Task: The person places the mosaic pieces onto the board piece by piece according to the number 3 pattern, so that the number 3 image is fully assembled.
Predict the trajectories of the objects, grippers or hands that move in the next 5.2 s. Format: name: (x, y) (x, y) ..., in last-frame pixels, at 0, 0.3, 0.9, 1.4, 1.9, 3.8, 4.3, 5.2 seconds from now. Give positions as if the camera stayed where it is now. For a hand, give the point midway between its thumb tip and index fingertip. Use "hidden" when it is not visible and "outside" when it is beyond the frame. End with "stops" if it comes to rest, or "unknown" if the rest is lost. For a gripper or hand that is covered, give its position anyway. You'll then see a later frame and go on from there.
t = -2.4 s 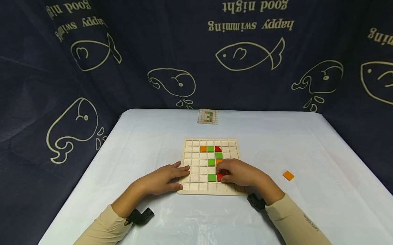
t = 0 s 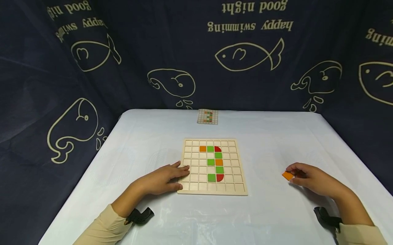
orange square mosaic tile: (287, 176) (288, 176) (287, 175) (286, 175) (284, 174) (242, 163) (226, 162) (202, 175)
right hand: (289, 177) (289, 178) (288, 178) (287, 178) (284, 176) (244, 163) (228, 164) (202, 175)

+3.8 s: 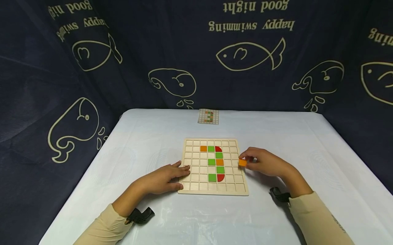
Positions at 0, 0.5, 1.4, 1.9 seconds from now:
orange square mosaic tile: (243, 163) (227, 162) (203, 175) (203, 177)
right hand: (245, 163) (228, 164) (203, 175) (202, 179)

